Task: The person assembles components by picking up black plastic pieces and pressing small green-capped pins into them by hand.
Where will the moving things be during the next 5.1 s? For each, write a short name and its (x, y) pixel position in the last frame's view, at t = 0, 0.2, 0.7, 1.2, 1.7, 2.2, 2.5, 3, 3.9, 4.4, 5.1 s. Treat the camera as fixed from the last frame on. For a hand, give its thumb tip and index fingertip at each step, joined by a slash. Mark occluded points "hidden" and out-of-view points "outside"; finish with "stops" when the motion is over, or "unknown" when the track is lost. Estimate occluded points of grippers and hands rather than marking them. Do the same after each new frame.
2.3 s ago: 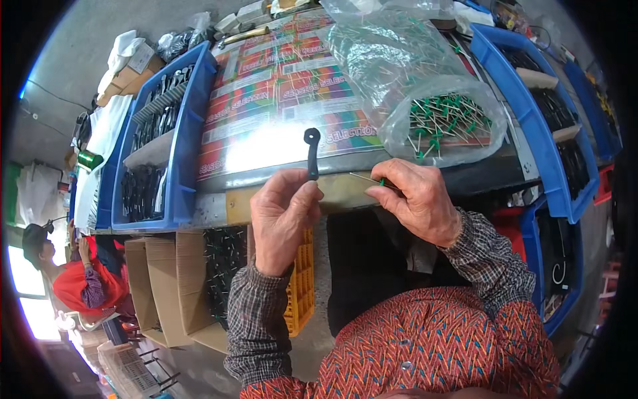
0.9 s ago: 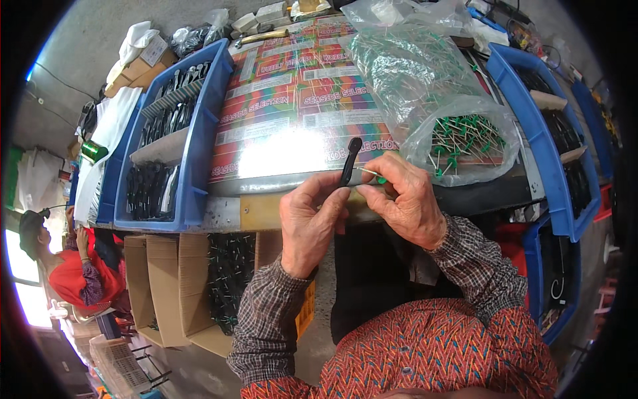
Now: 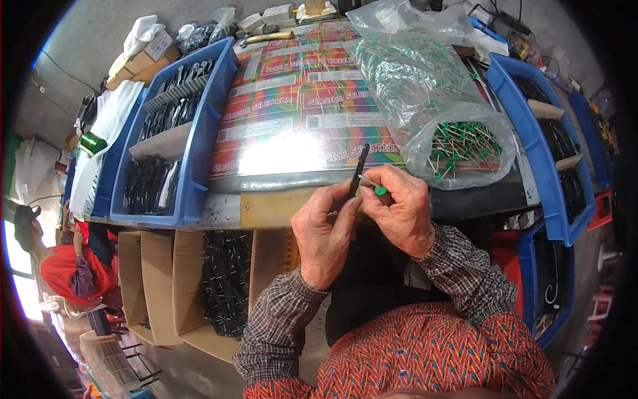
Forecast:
black plastic compass body: (356, 182) (355, 181) (356, 181) (355, 184) (355, 193) (351, 207) (358, 212) (386, 229) (378, 255) stops
metal pin with green wheel: (380, 190) (380, 184) (383, 181) (382, 189) (384, 199) (437, 196) hidden hidden hidden hidden hidden
slim silver metal tool: hidden hidden hidden hidden hidden hidden (509, 140) (509, 140) (516, 180) (429, 272) (416, 289)
left hand: (353, 202)/(351, 186) (353, 203)/(349, 186) (351, 198)/(349, 181) (353, 202)/(354, 182) (351, 207)/(354, 193) (345, 219)/(349, 209) (353, 224)/(359, 213) (377, 235)/(386, 228) (369, 259)/(384, 258) stops
right hand: (363, 189)/(367, 180) (362, 190)/(367, 183) (364, 186)/(360, 181) (365, 193)/(366, 182) (365, 204)/(366, 191) (417, 196)/(428, 192) (509, 165)/(505, 161) (519, 155)/(519, 158) (501, 195)/(502, 190) (407, 279)/(406, 268) (394, 288)/(395, 278)

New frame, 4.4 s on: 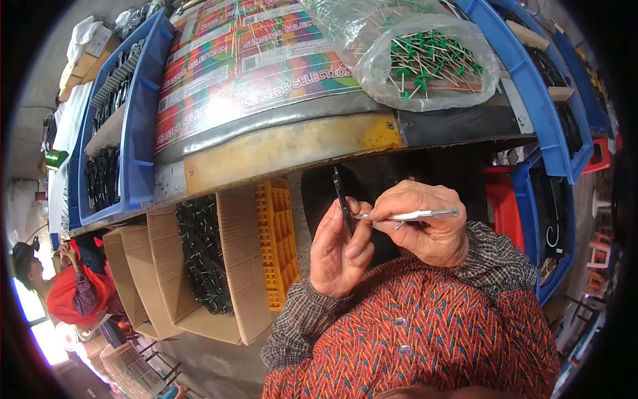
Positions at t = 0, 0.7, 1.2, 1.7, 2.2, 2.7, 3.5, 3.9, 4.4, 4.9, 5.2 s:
black plastic compass body: (345, 205) (343, 204) (344, 204) (339, 203) (337, 203) (345, 215) (352, 209) (343, 229) (331, 242) (321, 247) (321, 247)
metal pin with green wheel: hidden hidden hidden hidden hidden hidden hidden (521, 105) (378, 228) (357, 254) (355, 254)
slim silver metal tool: (409, 215) (394, 239) (392, 234) (380, 249) (378, 247) (390, 206) (505, 73) (506, 87) hidden hidden hidden
left hand: (331, 211)/(351, 207) (331, 210)/(351, 206) (330, 208)/(349, 205) (326, 209)/(345, 203) (326, 209)/(343, 203) (344, 223)/(346, 217) (350, 219)/(357, 209) (337, 230)/(345, 222) (325, 246)/(335, 238) (321, 252)/(329, 245) (321, 251)/(329, 246)
right hand: (381, 226)/(376, 212) (368, 239)/(364, 226) (369, 237)/(364, 217) (369, 246)/(358, 228) (363, 245)/(354, 229) (371, 221)/(365, 212) (512, 81)/(516, 84) (512, 99)/(513, 89) (378, 240)/(371, 221) (358, 266)/(355, 247) (356, 266)/(353, 249)

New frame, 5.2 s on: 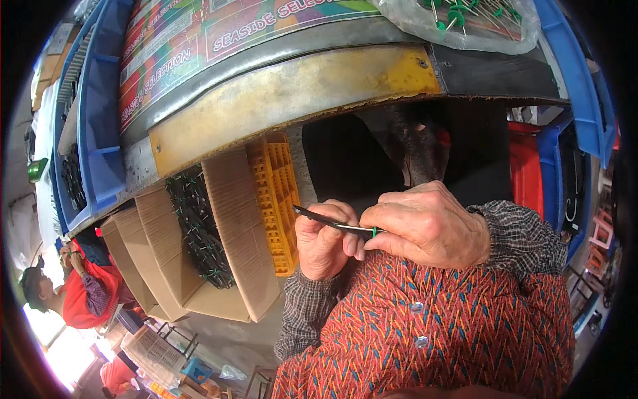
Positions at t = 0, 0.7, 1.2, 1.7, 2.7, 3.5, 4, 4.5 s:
black plastic compass body: (331, 221) (332, 223) (340, 220) (345, 212) (343, 212) (347, 210) stops
metal pin with green wheel: (375, 231) (375, 227) (376, 218) (365, 216) (375, 215) (377, 211) stops
left hand: (331, 227)/(340, 219) (337, 229)/(343, 217) (344, 223)/(344, 215) (346, 222)/(346, 214) (350, 223)/(345, 216) (351, 220)/(346, 211) stops
right hand: (376, 247)/(373, 226) (374, 243)/(376, 227) (372, 235)/(376, 224) (383, 226)/(379, 218) (373, 231)/(381, 212) (383, 221)/(384, 204) (380, 220)/(381, 202) (373, 224)/(380, 218)

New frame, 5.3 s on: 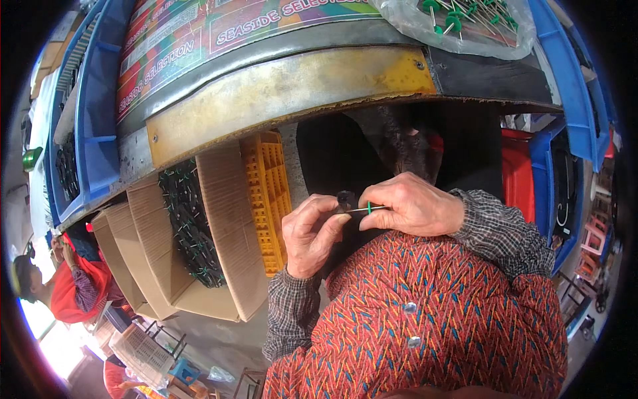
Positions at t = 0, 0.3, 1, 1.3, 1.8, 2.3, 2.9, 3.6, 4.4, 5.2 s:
black plastic compass body: (343, 206) (345, 207) (345, 205) (347, 205) (348, 206) (349, 204) (351, 203) (350, 200) (356, 203) (351, 198)
left hand: (343, 215)/(338, 209) (345, 216)/(340, 207) (345, 215)/(340, 207) (346, 215)/(341, 207) (346, 214)/(341, 207) (345, 214)/(341, 205) (348, 215)/(342, 206) (350, 216)/(345, 201) (356, 215)/(348, 205) (350, 208)/(346, 199)
right hand: (365, 225)/(370, 208) (365, 225)/(374, 212) (362, 218)/(369, 212) (365, 222)/(371, 209) (365, 223)/(372, 214) (367, 223)/(370, 209) (365, 224)/(367, 205) (366, 221)/(370, 206) (370, 217)/(364, 201) (366, 210)/(367, 204)

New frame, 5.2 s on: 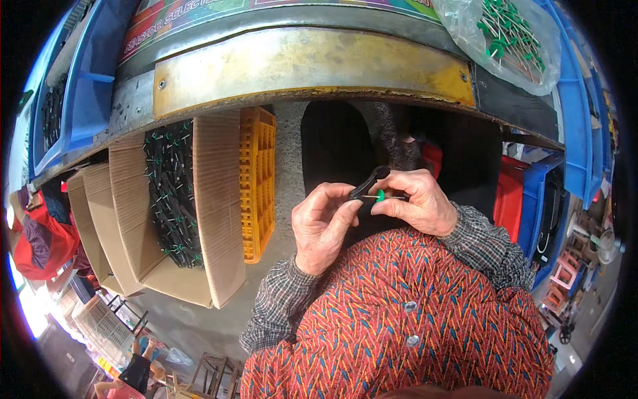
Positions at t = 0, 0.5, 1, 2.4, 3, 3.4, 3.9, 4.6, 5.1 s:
black plastic compass body: (359, 192) (358, 189) (357, 184) (358, 175) (360, 171) (362, 162) (361, 144) (320, 21) (324, 21)
metal pin with green wheel: (380, 197) (382, 194) (383, 192) (381, 187) (405, 186) (404, 177) (439, 163) (415, 30) (387, 22)
small green plastic nut: hidden hidden hidden (352, 186) (355, 182) (358, 174) (352, 157) (318, 23) hidden
left hand: (356, 202)/(353, 192) (356, 202)/(352, 190) (352, 199)/(350, 188) (353, 192)/(349, 181) (355, 188)/(350, 173) (358, 184)/(354, 164) (351, 168)/(346, 147) (317, 31)/(306, 32) (321, 34)/(310, 35)
right hand: (374, 206)/(374, 200) (372, 207)/(375, 202) (373, 199)/(375, 199) (378, 195)/(380, 201) (387, 195)/(390, 186) (401, 177)/(396, 193) (414, 180)/(411, 176) (371, 53)/(395, 47) (352, 48)/(386, 46)

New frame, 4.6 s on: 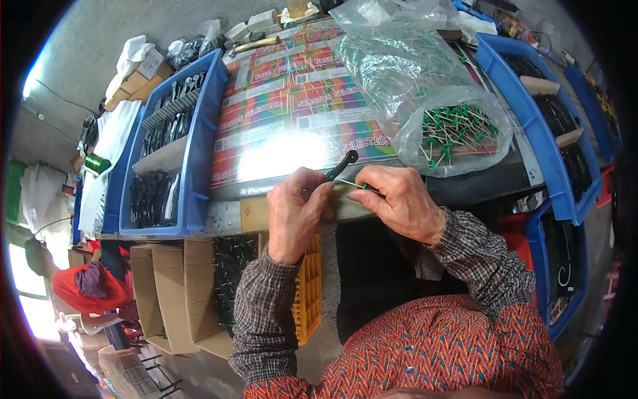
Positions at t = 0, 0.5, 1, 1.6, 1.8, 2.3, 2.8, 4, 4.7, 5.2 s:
black plastic compass body: (331, 175) (333, 174) (339, 173) (294, 164) (293, 165) (286, 168) stops
metal pin with green wheel: (364, 187) (354, 183) (357, 184) (360, 149) (361, 152) (363, 159) (365, 166) stops
small green plastic nut: (329, 178) hidden hidden (336, 168) (337, 168) (345, 195) (354, 224) (395, 269) stops
left hand: (329, 184)/(324, 183) (332, 185)/(327, 184) (333, 186)/(328, 181) (287, 174)/(281, 165) (288, 173)/(282, 162) (299, 192)/(300, 182) (346, 231)/(347, 223) (388, 269)/(395, 268) stops
right hand: (354, 197)/(369, 187) (347, 193)/(366, 186) (351, 195)/(365, 185) (364, 168)/(369, 162) (350, 164)/(345, 160) (345, 163)/(345, 160) (364, 226)/(363, 216) (401, 272)/(403, 262) stops

